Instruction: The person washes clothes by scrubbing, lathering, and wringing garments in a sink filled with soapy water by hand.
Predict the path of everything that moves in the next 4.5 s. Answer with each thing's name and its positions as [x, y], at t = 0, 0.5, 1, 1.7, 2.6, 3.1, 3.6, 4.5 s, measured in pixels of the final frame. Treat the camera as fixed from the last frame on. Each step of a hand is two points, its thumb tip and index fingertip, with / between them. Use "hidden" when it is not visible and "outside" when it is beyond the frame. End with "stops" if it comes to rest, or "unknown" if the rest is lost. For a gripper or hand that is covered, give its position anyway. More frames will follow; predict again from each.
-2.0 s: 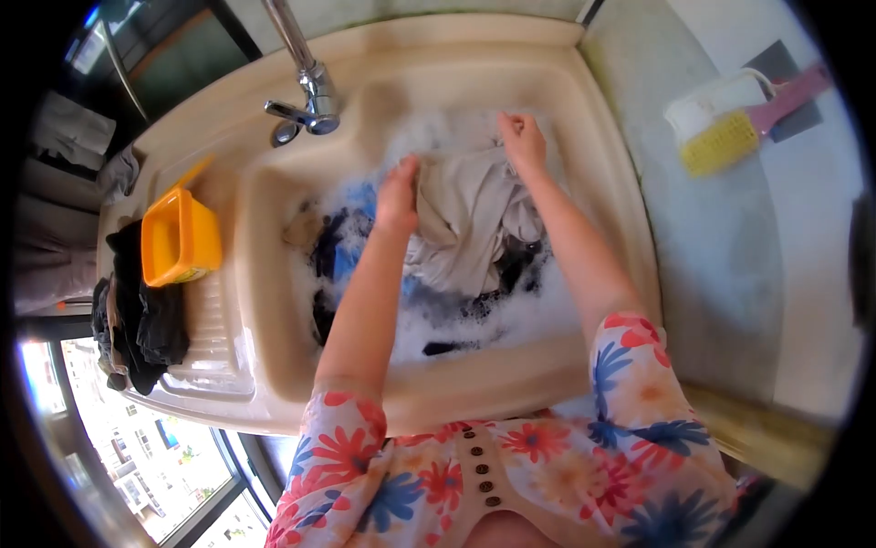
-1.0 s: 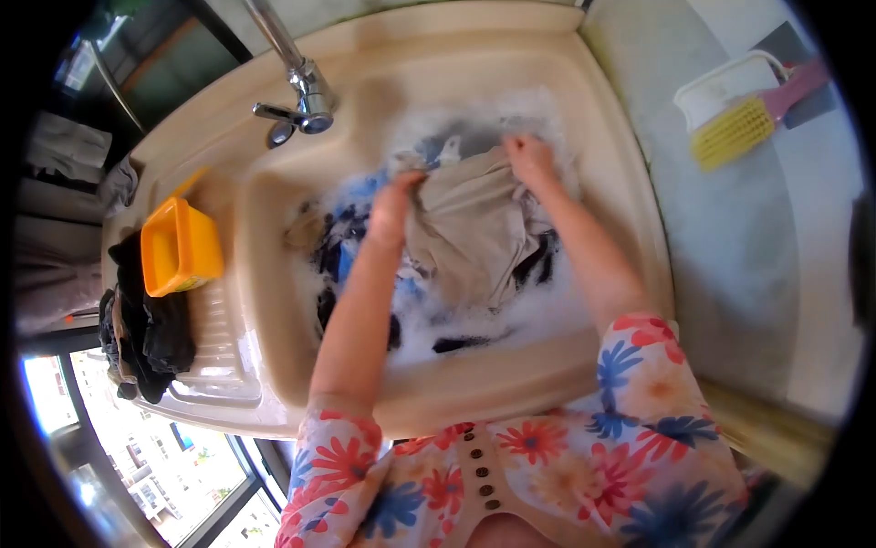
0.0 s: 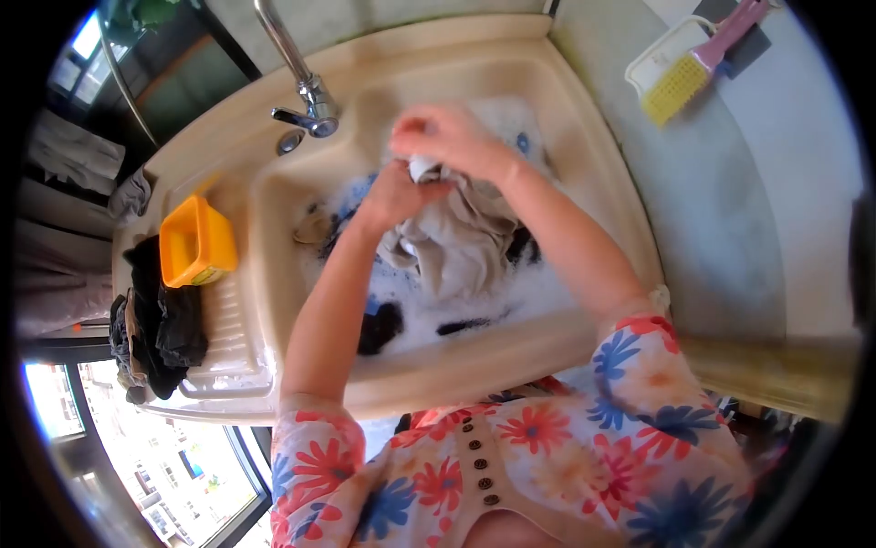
light grey-beige garment: [454, 240] [397, 201] [426, 213] [454, 224] [435, 233] [435, 205] [409, 196] [432, 199]
left hand: [450, 186]/[438, 164] [259, 145]/[295, 132] [407, 192]/[430, 196] [408, 200]/[422, 200] [410, 204]/[425, 199] [391, 201]/[388, 201] [395, 198]/[422, 198] [428, 228]/[420, 222]
right hand: [397, 146]/[393, 138] [518, 162]/[514, 162] [461, 200]/[470, 202] [464, 159]/[479, 165] [414, 188]/[423, 186] [490, 144]/[502, 140] [385, 267]/[385, 252] [470, 215]/[472, 191]

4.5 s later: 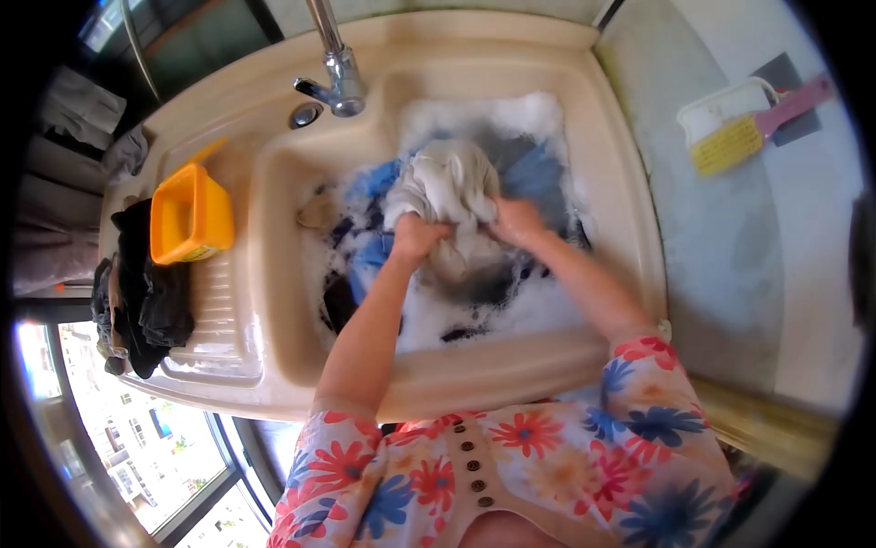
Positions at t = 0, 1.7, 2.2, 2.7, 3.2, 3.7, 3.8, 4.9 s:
light grey-beige garment: [449, 199] [434, 194] [443, 215] [435, 233] [453, 199] [445, 197] [441, 234] [442, 210]
left hand: [442, 229]/[432, 220] [423, 201]/[436, 195] [404, 202]/[402, 198] [412, 198]/[428, 195] [389, 188]/[399, 189] [408, 200]/[425, 194] [409, 196]/[427, 191] [386, 182]/[402, 183]
right hand: [487, 221]/[492, 196] [417, 218]/[420, 222] [487, 200]/[492, 185] [415, 190]/[423, 192] [521, 132]/[529, 131] [413, 213]/[414, 214] [432, 189]/[431, 194] [494, 161]/[490, 172]

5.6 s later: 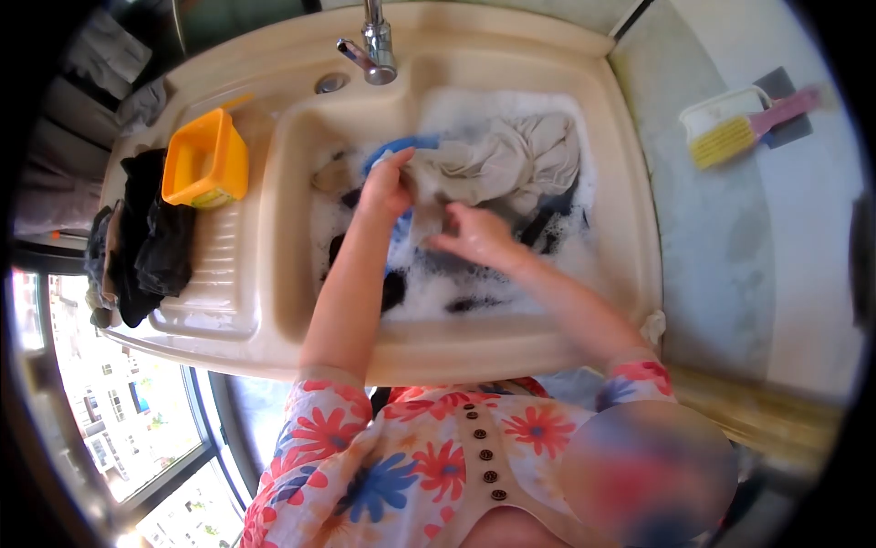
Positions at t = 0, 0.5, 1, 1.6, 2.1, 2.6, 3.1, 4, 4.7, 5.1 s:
light grey-beige garment: [495, 164] [502, 173] [513, 152] [510, 155] [497, 139] [517, 160] [552, 63] [494, 139] [487, 159] [478, 202]
left hand: [409, 149]/[424, 151] [411, 177]/[414, 153] [439, 192]/[436, 186] [441, 201]/[439, 189] [435, 99]/[440, 98] [465, 181]/[458, 163] [407, 215]/[407, 203] [422, 217]/[411, 182] [452, 189]/[442, 178] [450, 193]/[443, 184]
right hand: [445, 230]/[460, 213] [538, 176]/[537, 162] [503, 188]/[503, 179] [509, 195]/[508, 183] [571, 109]/[566, 101] [475, 181]/[470, 159] unknown

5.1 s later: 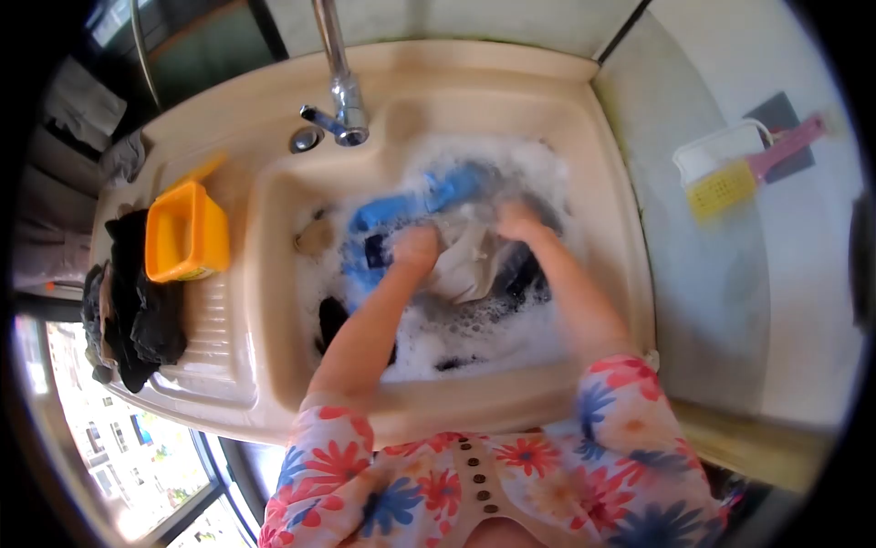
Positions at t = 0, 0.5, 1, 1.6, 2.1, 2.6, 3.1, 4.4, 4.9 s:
light grey-beige garment: [465, 253] [522, 181] [539, 188] [513, 287] [501, 249] [546, 272] [448, 233] [438, 264] [460, 243]
left hand: [436, 247]/[428, 237] [536, 117]/[513, 74] [524, 170]/[542, 113] [430, 181]/[507, 188] [529, 292]/[537, 295] [510, 355]/[551, 349] [368, 236]/[348, 220] [384, 244]/[477, 243] [459, 261]/[440, 202]
right hand: [497, 222]/[495, 205] [553, 253]/[546, 246] [549, 225]/[564, 164] [550, 204]/[506, 177] [488, 164]/[493, 164] [605, 133]/[565, 98] [522, 223]/[531, 192] [418, 275]/[383, 247] [513, 217]/[513, 200]

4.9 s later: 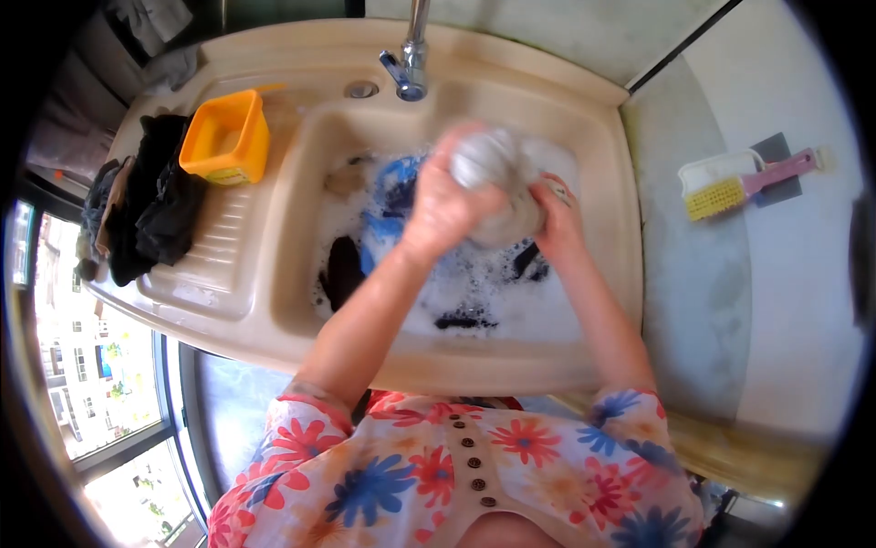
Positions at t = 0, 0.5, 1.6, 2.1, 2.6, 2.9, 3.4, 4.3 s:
light grey-beige garment: [497, 185] [479, 215] [115, 129] [106, 191] stops
white striped garment: hidden hidden hidden hidden hidden hidden [503, 256] [487, 177]
left hand: [497, 192]/[491, 143] [531, 281]/[545, 272] unknown
right hand: [539, 183]/[540, 172] [456, 194]/[464, 176] [332, 249]/[322, 240] [427, 227]/[425, 222] [480, 281]/[487, 264] [500, 262]/[501, 265] [554, 225]/[545, 229] [556, 176]/[557, 150]

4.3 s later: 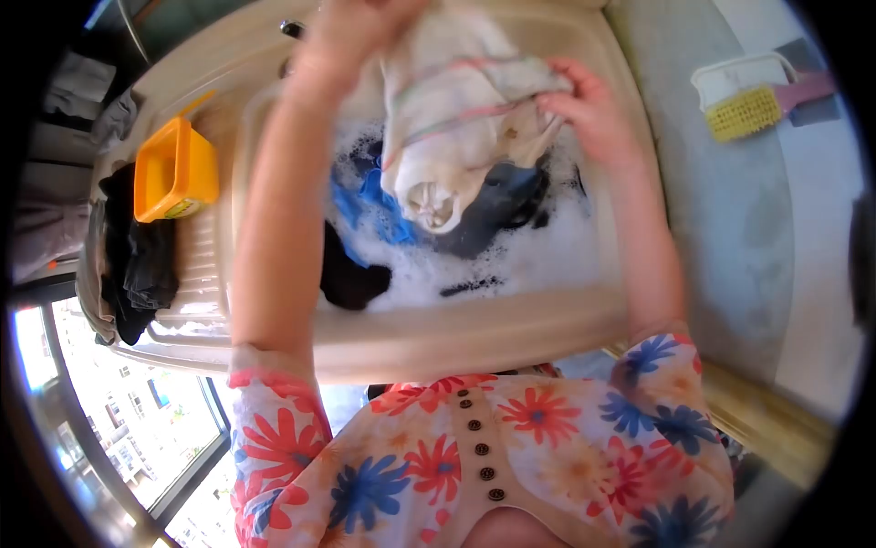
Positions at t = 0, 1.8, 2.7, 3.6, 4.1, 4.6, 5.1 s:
white striped garment: [452, 123] hidden [463, 155] [478, 159] [460, 153] [491, 46] [477, 76]

